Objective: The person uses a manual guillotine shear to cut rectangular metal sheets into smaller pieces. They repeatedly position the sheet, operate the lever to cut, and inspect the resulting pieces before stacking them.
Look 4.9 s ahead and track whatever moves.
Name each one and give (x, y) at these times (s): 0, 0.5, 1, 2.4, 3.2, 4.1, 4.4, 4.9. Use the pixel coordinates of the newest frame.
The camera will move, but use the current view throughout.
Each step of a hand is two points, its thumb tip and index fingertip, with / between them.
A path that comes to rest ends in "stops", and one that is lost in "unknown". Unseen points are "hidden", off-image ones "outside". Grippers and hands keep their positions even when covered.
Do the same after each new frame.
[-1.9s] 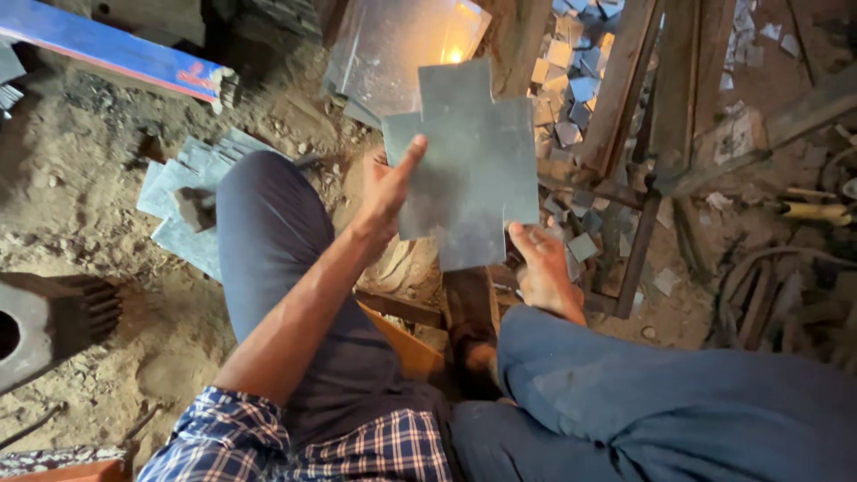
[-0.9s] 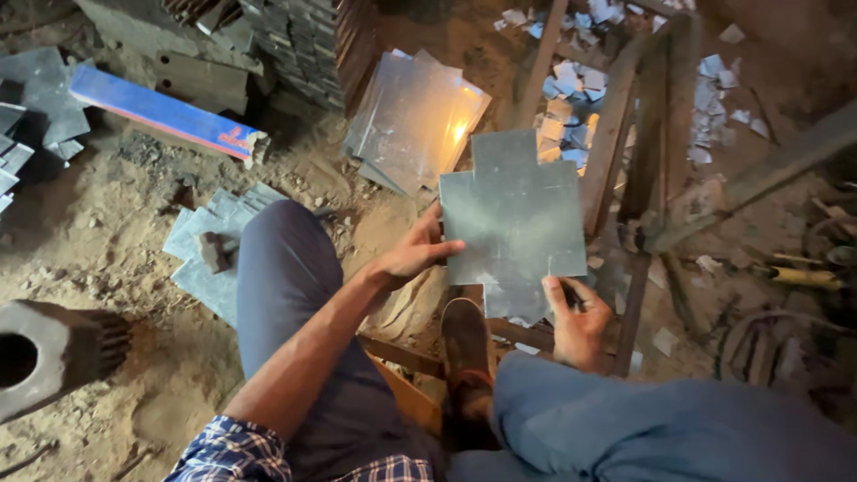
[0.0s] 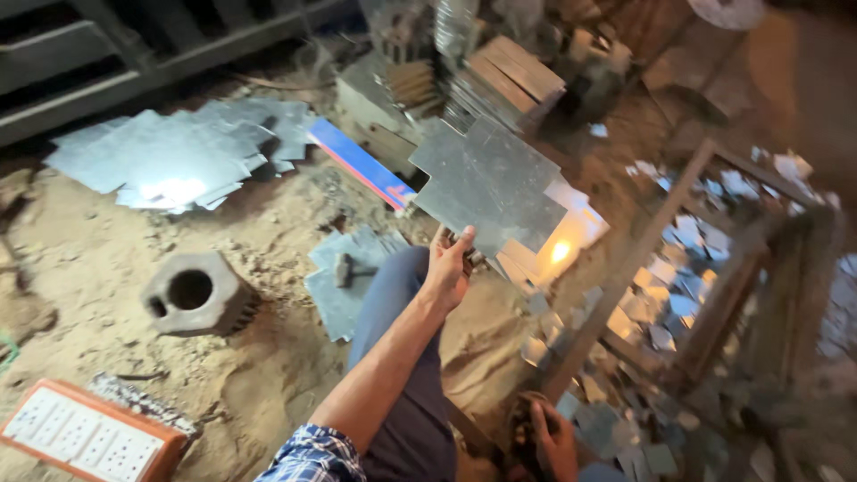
cross-shaped notched metal sheet: (487, 185) (338, 191) (194, 162) stops
left hand: (470, 230)/(466, 217) (324, 217)/(316, 210) (244, 153)/(250, 157) (724, 421)/(762, 419) (619, 449)/(647, 441) (546, 343)/(545, 333) (546, 335)/(544, 327) (542, 347)/(540, 338)

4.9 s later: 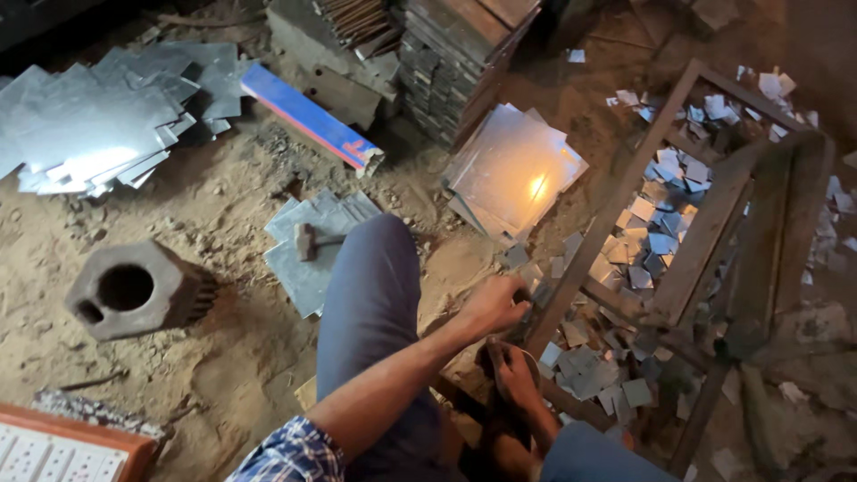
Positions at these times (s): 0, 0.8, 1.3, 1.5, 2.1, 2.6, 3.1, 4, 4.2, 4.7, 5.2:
rectangular scribed metal sheet: (516, 171) (516, 171) (516, 168) (517, 169) (519, 169) (515, 159) (539, 154) (563, 265) (563, 270) (563, 284) (581, 282)
left hand: (525, 305)/(523, 295) (466, 183)/(460, 179) (466, 176)/(466, 183) (463, 177)/(464, 183) (459, 175)/(461, 184) (486, 171)/(473, 166) (516, 163)/(513, 161) (523, 286)/(520, 277) (523, 300)/(521, 287) (517, 321)/(513, 307) (514, 294)/(507, 276)
right hand: (491, 341)/(482, 356) (481, 351)/(476, 361) (480, 350)/(479, 365) (480, 350)/(481, 367) (482, 350)/(479, 365) (483, 351)/(482, 369) (481, 349)/(476, 365) (474, 350)/(471, 361) (469, 363)/(466, 366) (551, 379)/(543, 377) (593, 395)/(607, 387)

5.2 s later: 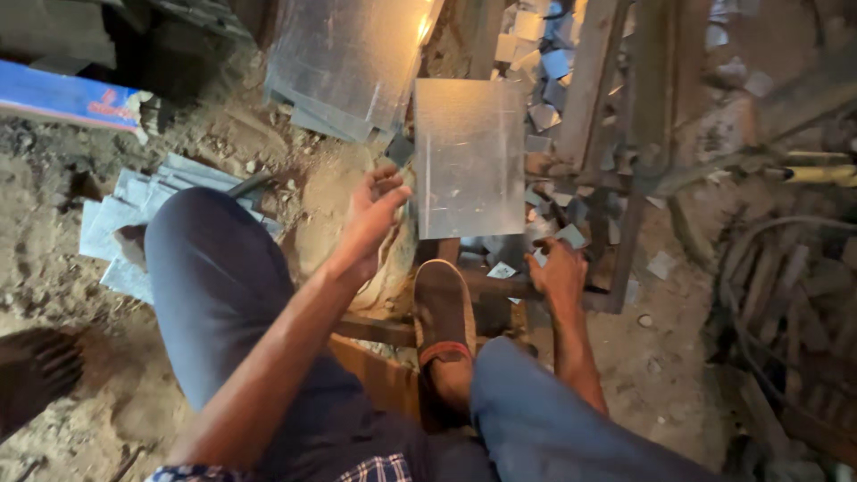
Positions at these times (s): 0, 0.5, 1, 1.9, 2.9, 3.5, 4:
small round abrasive disc: (558, 297) (558, 297) (558, 297) (550, 294) (436, 214) stops
left hand: (402, 199)/(390, 178) (404, 213)/(402, 195) (410, 218)/(401, 199) (430, 242)/(435, 232) (430, 237)/(435, 221) stops
right hand: (527, 257)/(538, 242) (545, 252)/(556, 247) (551, 312)/(577, 290) (547, 286)/(558, 283) (448, 227)/(433, 201) stops

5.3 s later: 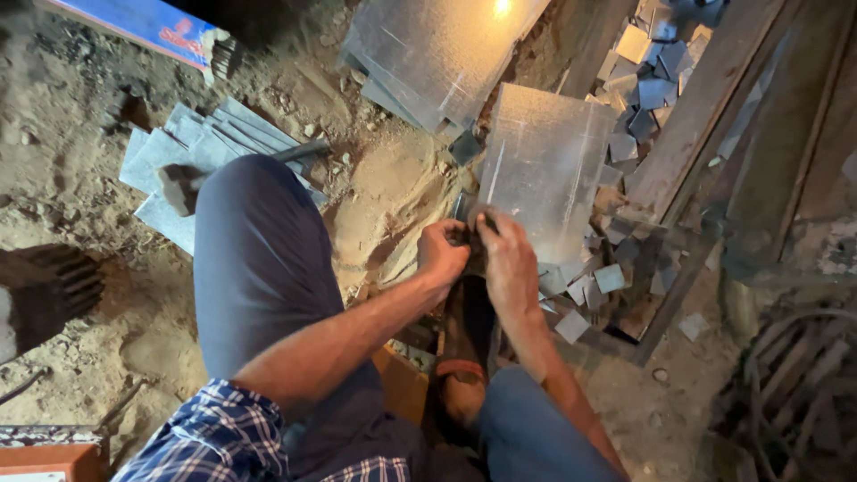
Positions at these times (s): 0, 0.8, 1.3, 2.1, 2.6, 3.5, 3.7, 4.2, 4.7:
small round abrasive disc: (485, 225) (482, 215) (484, 224) (481, 217) (497, 232) (506, 236) (490, 246) (493, 235) (489, 232)
left hand: (468, 246)/(468, 230) (467, 249)/(467, 232) (466, 252)/(469, 234) (466, 253)/(471, 237) (485, 242)/(480, 234) (481, 254)/(475, 250) stops
right hand: (495, 238)/(483, 213) (494, 235)/(483, 211) (493, 234)/(481, 211) (493, 241)/(480, 213) (510, 240)/(510, 216) (492, 236)/(498, 222) (482, 239)/(489, 228) (495, 258)/(489, 233) (491, 255)/(483, 227)

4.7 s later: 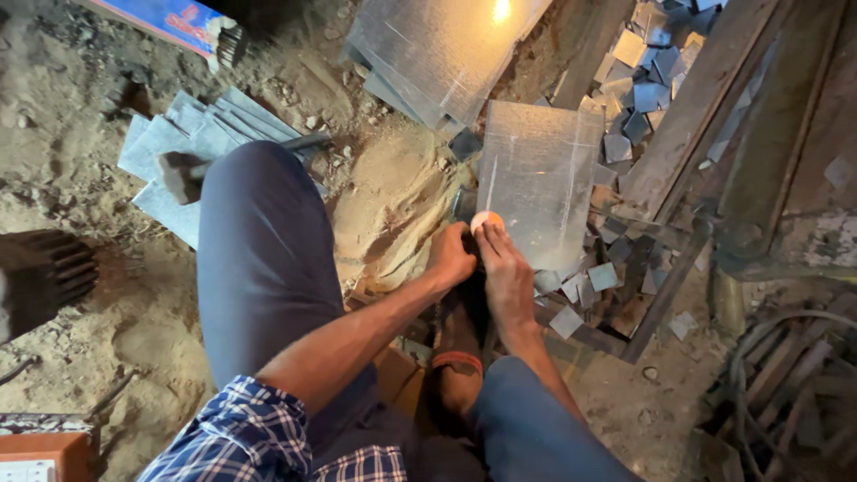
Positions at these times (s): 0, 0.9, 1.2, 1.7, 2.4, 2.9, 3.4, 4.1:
small round abrasive disc: (487, 226) (487, 220) (485, 221) (485, 215) (485, 220) (484, 212) (483, 216) (485, 203)

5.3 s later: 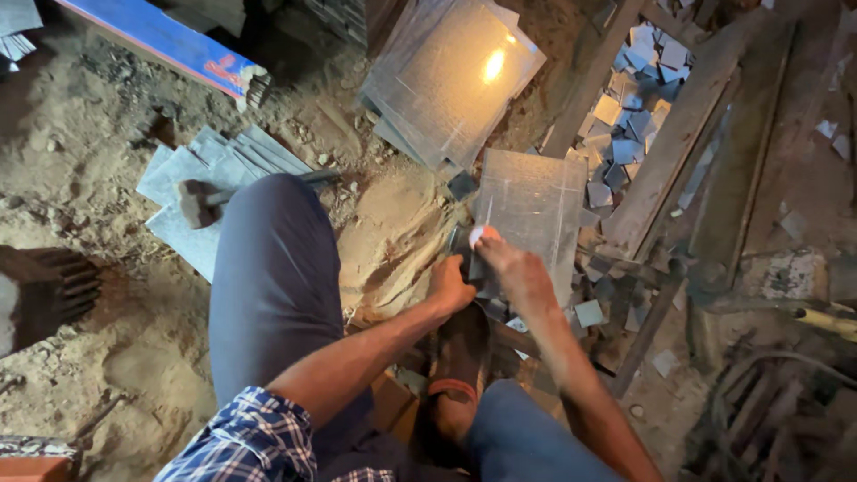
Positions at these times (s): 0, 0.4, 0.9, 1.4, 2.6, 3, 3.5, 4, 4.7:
small round abrasive disc: (485, 240) (486, 230) (483, 243) (497, 245) (499, 260) (464, 249) (476, 257) (517, 258) (480, 246)
right hand: (497, 265)/(478, 246) (498, 258)/(480, 240) (487, 263)/(475, 245) (506, 263)/(502, 237) (502, 256)/(509, 244) (467, 250)/(468, 243) (476, 258)/(472, 251) (518, 256)/(520, 253) (484, 261)/(478, 240)

